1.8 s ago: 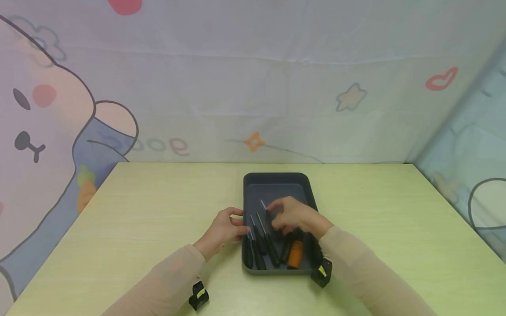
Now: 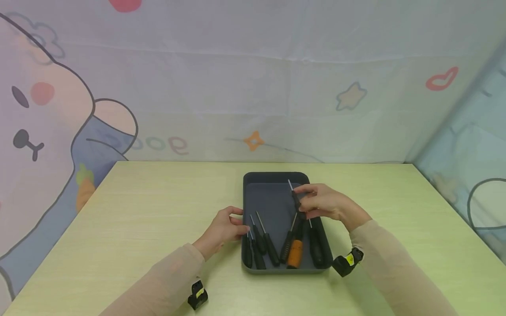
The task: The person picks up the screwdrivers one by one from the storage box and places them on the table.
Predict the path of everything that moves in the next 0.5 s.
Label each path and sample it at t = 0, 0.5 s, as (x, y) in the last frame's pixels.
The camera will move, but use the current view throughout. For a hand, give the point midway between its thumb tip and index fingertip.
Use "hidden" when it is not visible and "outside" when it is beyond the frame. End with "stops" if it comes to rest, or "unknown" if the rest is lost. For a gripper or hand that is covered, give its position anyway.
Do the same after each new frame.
short black screwdriver: (296, 200) (309, 197)
right hand: (293, 196) (305, 195)

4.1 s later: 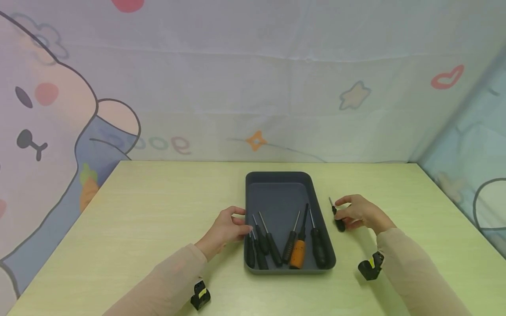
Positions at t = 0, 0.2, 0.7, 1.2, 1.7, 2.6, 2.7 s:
right hand: (328, 208) (329, 206) (329, 199) (327, 194) (319, 190) (302, 187) unknown

